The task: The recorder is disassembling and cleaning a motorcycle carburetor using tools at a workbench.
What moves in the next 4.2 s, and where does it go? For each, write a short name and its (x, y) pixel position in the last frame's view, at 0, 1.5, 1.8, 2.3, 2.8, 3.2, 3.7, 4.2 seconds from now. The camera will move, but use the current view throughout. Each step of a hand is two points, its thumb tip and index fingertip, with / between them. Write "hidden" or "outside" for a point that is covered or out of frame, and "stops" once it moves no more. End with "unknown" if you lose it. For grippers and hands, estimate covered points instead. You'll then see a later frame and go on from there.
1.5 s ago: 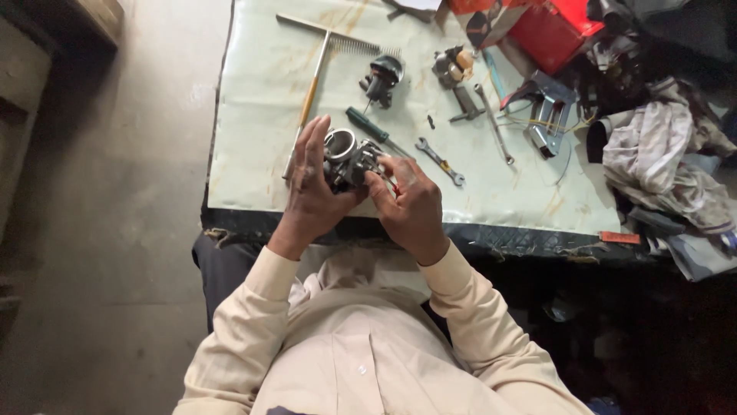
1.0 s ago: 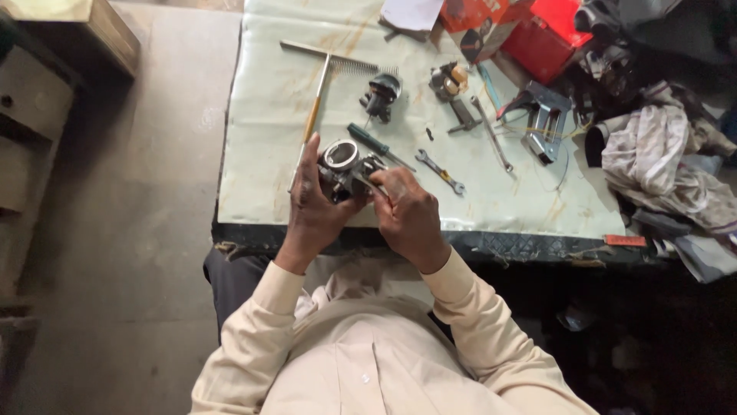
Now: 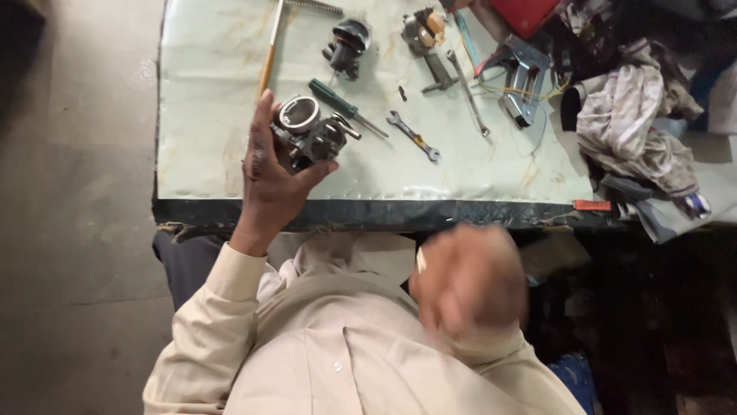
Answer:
grey metal carburetor body: (309, 131) (310, 137) (305, 136) (308, 130) (305, 135) (310, 139) (326, 160) (436, 275)
red-handled screwdriver: hidden (541, 354) (546, 330) hidden hidden hidden (502, 144) (478, 133)
left hand: (335, 169)/(265, 93) (334, 172)/(273, 99) (332, 171)/(265, 100) (332, 163)/(269, 96) (330, 167)/(265, 106) (328, 169)/(261, 102) (336, 200)/(243, 103) (283, 278)/(371, 244)
right hand: (458, 312)/(455, 323) (499, 292)/(456, 327) (488, 396)/(476, 414) (542, 411)/outside (289, 337)/(267, 311) (470, 393)/(461, 392) (460, 151)/(462, 133) (434, 143)/(439, 135)

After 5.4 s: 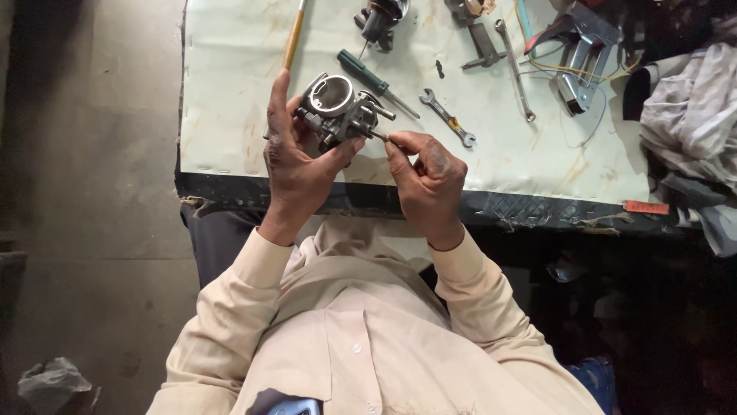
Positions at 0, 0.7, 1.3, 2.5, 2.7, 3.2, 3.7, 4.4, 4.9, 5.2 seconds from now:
left hand: (360, 142)/(282, 72) (366, 145)/(286, 77) (367, 147)/(290, 77) (367, 149)/(300, 75) (368, 147)/(302, 76) (372, 138)/(319, 81) (381, 136)/(328, 78) (382, 135)/(333, 77) stops
right hand: (390, 146)/(395, 135) (381, 135)/(385, 138) (383, 135)/(385, 131) (379, 141)/(387, 130) (378, 137)/(386, 138) (417, 170)/(411, 141) (424, 162)/(420, 148) (424, 159)/(420, 144) (419, 160)/(416, 149) (417, 162)/(421, 159)

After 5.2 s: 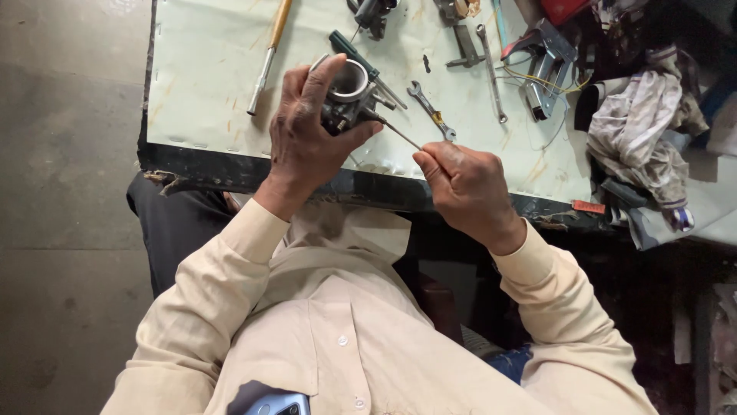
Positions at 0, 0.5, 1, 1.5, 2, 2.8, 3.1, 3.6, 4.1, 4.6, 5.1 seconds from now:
grey metal carburetor body: (346, 96) (349, 95) (348, 92) (350, 92) (352, 91) (353, 88) (353, 88) (348, 74) (350, 63) stops
red-handled screwdriver: (419, 148) (420, 146) (422, 153) (416, 152) (416, 151) (420, 140) (418, 139) (437, 140) (435, 120) (419, 87) (415, 81)
left hand: (379, 129)/(341, 57) (380, 134)/(344, 55) (367, 129)/(342, 54) (375, 132)/(344, 53) (377, 133)/(346, 55) (381, 127)/(343, 49) (384, 125)/(345, 50) (379, 107)/(335, 28) (335, 6)/(338, 7) outside/(346, 20) outside/(344, 11)
right hand: (416, 154)/(420, 151) (421, 152)/(421, 153) (425, 162)/(424, 151) (422, 158)/(415, 150) (427, 154)/(417, 150) (425, 147)/(420, 143) (423, 142)/(417, 140) (437, 143)/(438, 135) (432, 117)/(436, 113) (412, 83)/(419, 80) (408, 76)/(413, 76)

